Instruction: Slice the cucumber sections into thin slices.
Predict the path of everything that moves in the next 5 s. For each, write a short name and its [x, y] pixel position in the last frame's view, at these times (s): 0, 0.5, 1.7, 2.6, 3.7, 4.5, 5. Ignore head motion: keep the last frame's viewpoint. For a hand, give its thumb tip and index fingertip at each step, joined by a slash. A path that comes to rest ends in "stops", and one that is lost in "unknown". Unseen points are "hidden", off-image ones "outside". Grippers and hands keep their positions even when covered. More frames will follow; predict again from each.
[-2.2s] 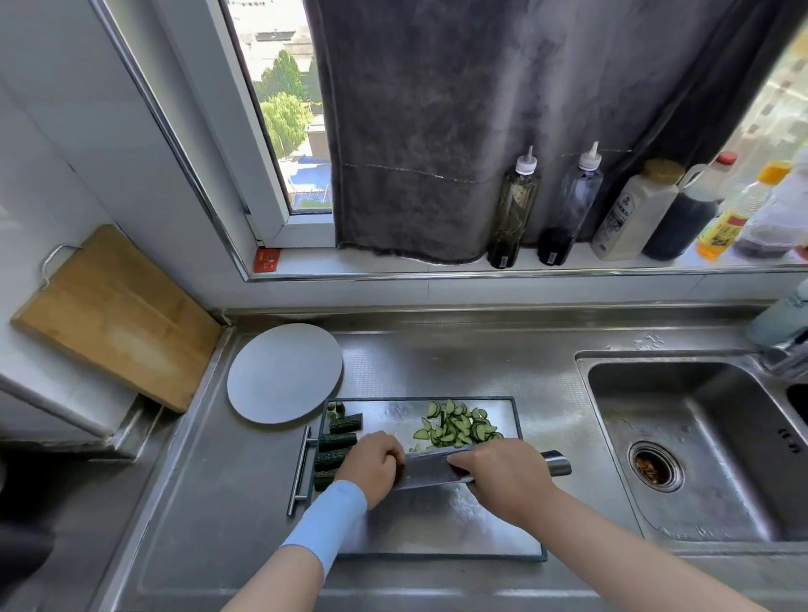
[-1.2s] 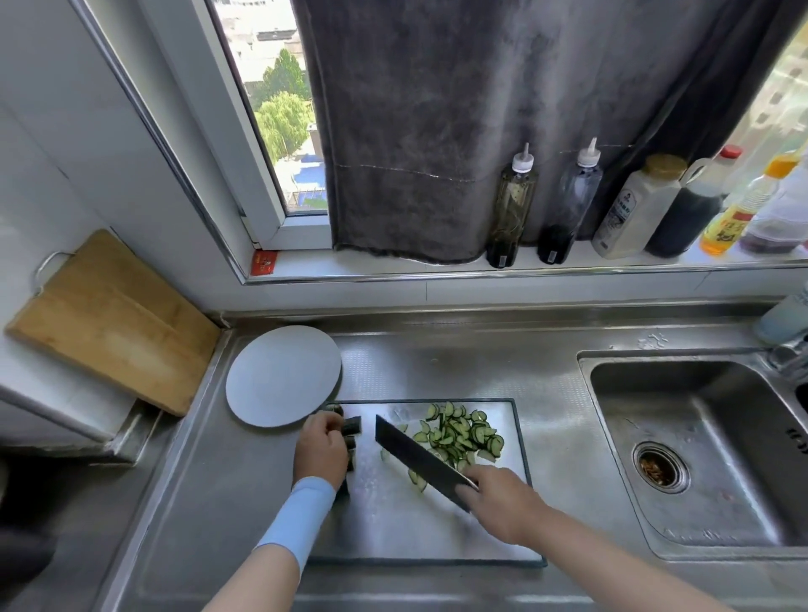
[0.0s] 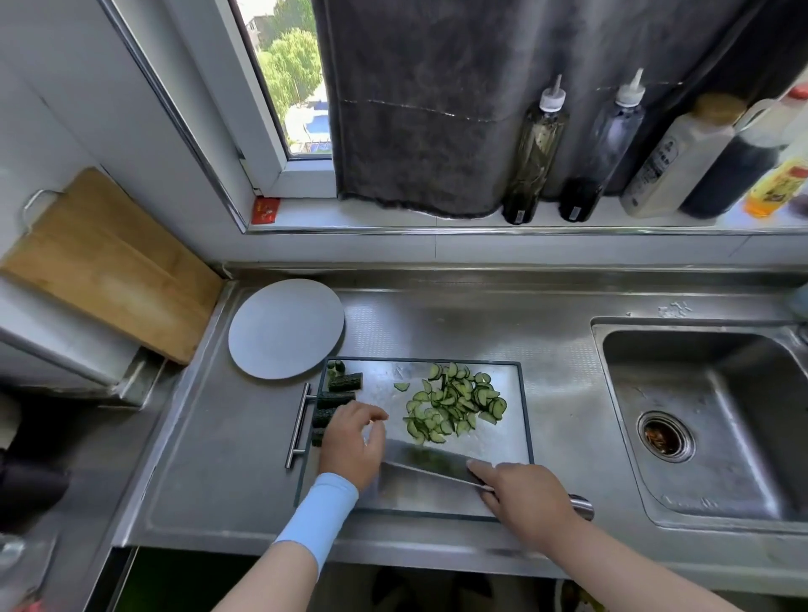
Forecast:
steel cleaver: [436, 463] [444, 412] [403, 387] [410, 402] [408, 416] [418, 411] [441, 420]
dark green cucumber section: [345, 381] [345, 381] [355, 378] [395, 427] stops
left hand: [375, 422]/[386, 421] [390, 384]/[396, 366] [351, 379]/[354, 369] [399, 430]/[395, 415] [407, 444]/[411, 440] [393, 421]/[394, 423] [431, 384]/[449, 377]
right hand: [479, 484]/[464, 461] [488, 430]/[472, 426] [433, 422]/[428, 442] [449, 438]/[448, 459] [453, 446]/[448, 453] [469, 437]/[457, 422] [488, 469]/[473, 442]

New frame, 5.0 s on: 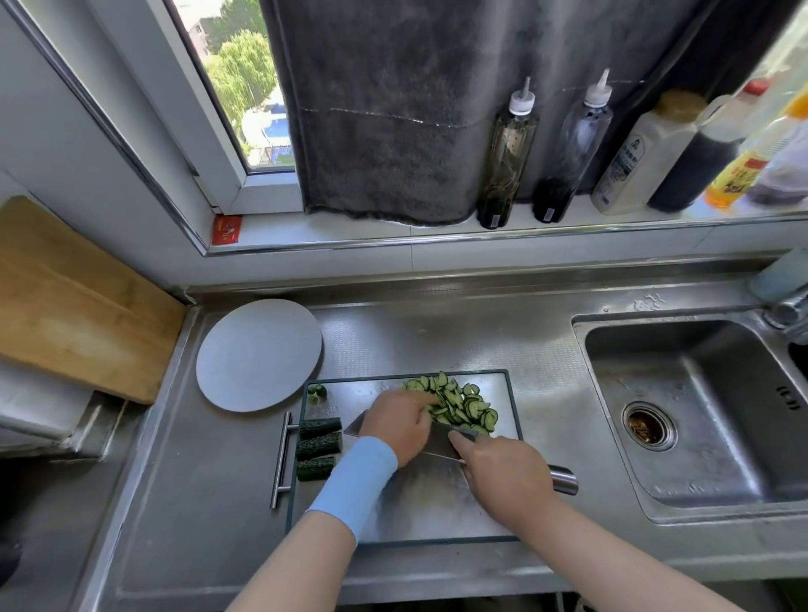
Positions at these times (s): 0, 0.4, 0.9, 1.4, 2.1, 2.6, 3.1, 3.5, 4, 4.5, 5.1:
steel cleaver: [433, 442] [429, 434] [414, 424] [403, 438] [404, 440] [406, 446] [407, 440] [396, 436] [407, 446] [391, 435] [403, 441]
left hand: [421, 406]/[437, 395] [390, 401]/[406, 397] [354, 427]/[359, 422] [395, 467]/[399, 456] [402, 457]/[404, 458] [405, 471]/[409, 463] stops
right hand: [486, 489]/[469, 462] [482, 456]/[462, 434] [461, 450]/[450, 457] [451, 462]/[441, 465] [454, 468]/[445, 468] [461, 472]/[450, 473] [459, 467]/[455, 482] [445, 463]/[435, 470] [460, 475]/[451, 487] [440, 465]/[432, 476] [455, 475]/[450, 490]

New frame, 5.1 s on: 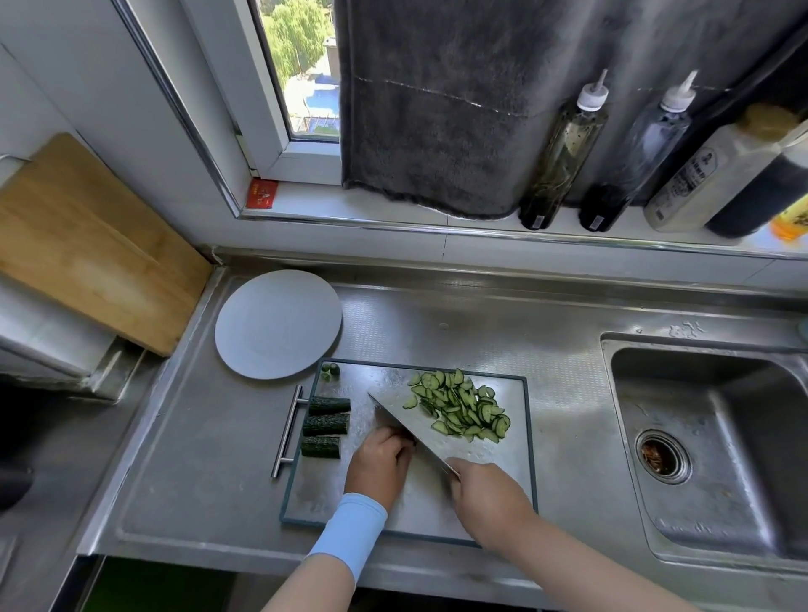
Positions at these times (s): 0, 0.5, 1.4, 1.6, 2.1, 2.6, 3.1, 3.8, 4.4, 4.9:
steel cleaver: [413, 434] [410, 436] [401, 427] [403, 435] [409, 443] [402, 441] [404, 436] [413, 453] [397, 438] [408, 451]
right hand: [460, 477]/[454, 491] [456, 476]/[444, 483] [448, 466]/[439, 479] [457, 476]/[439, 474] [461, 482]/[449, 489] [455, 482]/[443, 484] [455, 477]/[445, 488] [468, 494]/[459, 500] [449, 476]/[435, 480] [465, 495]/[455, 500]

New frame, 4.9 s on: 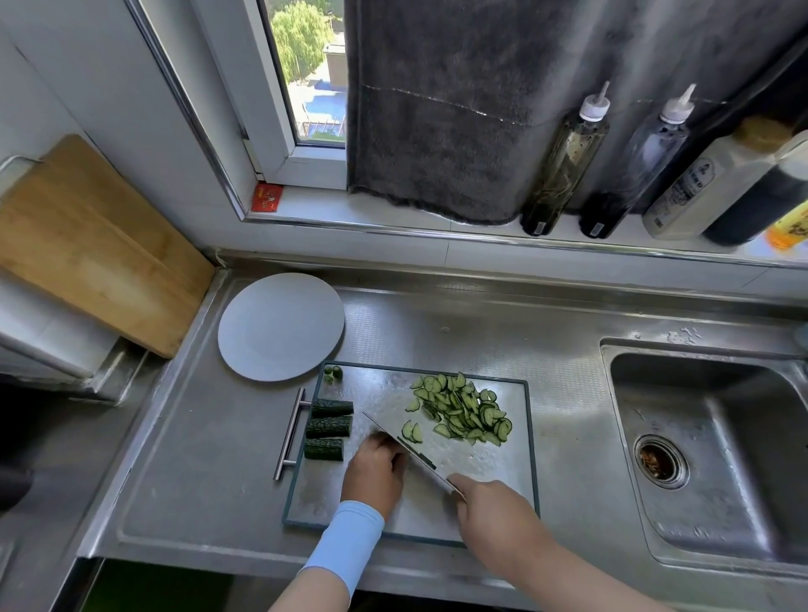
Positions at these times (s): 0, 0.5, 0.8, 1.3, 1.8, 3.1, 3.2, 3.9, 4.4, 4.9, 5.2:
steel cleaver: [412, 453] [397, 442] [404, 450] [401, 447] [404, 452] [411, 462] [409, 459] [405, 458] [393, 447] [405, 461] [409, 463]
dark green cucumber section: [395, 458] [393, 462] [392, 463] [392, 463] [392, 464] [392, 467] [391, 468] stops
right hand: [469, 498]/[459, 502] [445, 476]/[433, 479] [459, 492]/[450, 497] [458, 488]/[443, 493] [455, 496]/[449, 504] [465, 509]/[457, 519] [463, 505]/[458, 520] [458, 501]/[455, 516] [441, 484]/[442, 504] [461, 505]/[460, 522] [462, 508]/[462, 532]

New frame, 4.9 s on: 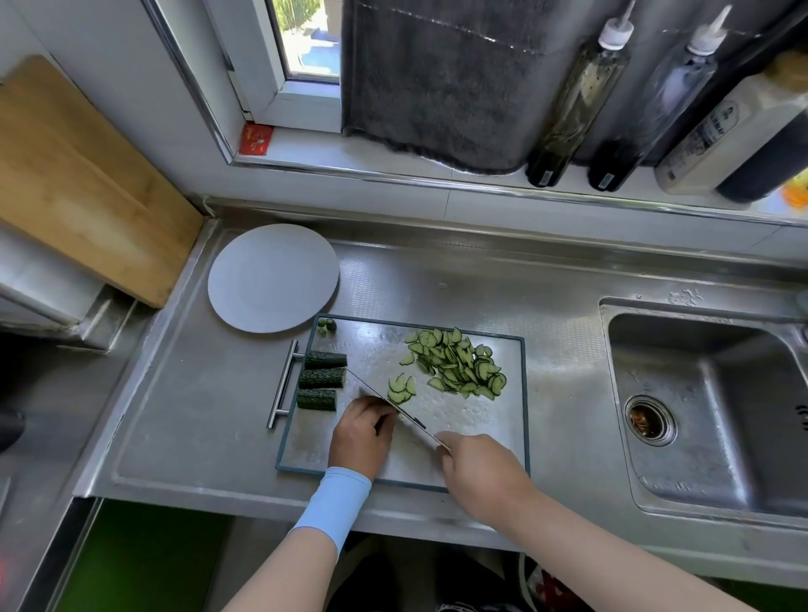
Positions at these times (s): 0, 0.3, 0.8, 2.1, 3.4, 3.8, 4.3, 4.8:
right hand: [452, 453]/[451, 469] [453, 456]/[452, 477] [443, 450]/[437, 468] [456, 464]/[448, 479] [443, 454]/[439, 476] [438, 454]/[436, 473] [445, 458]/[442, 478] [436, 454]/[432, 472]

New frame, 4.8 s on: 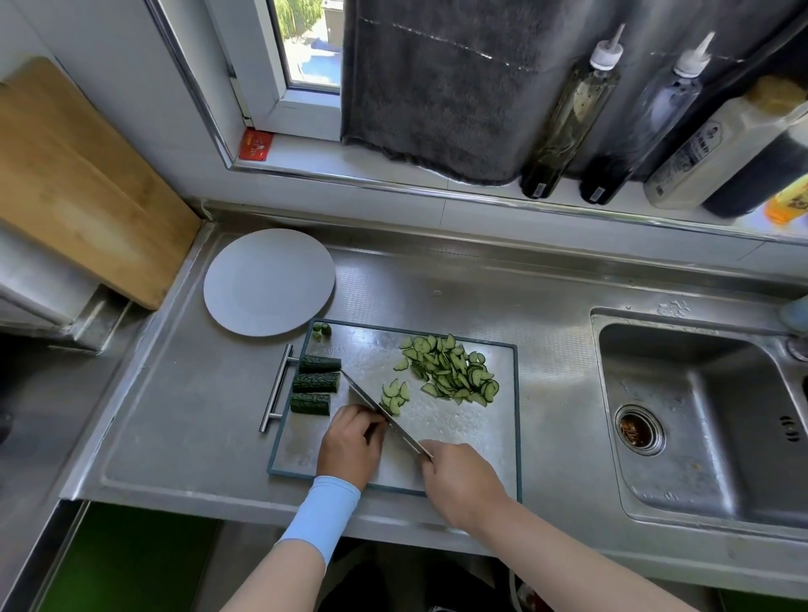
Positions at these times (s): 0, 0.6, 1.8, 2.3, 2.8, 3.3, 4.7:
right hand: [428, 459]/[424, 477] [437, 463]/[434, 486] [429, 457]/[426, 476] [434, 463]/[437, 490] [428, 458]/[424, 480] [430, 458]/[431, 486] [422, 451]/[418, 476]

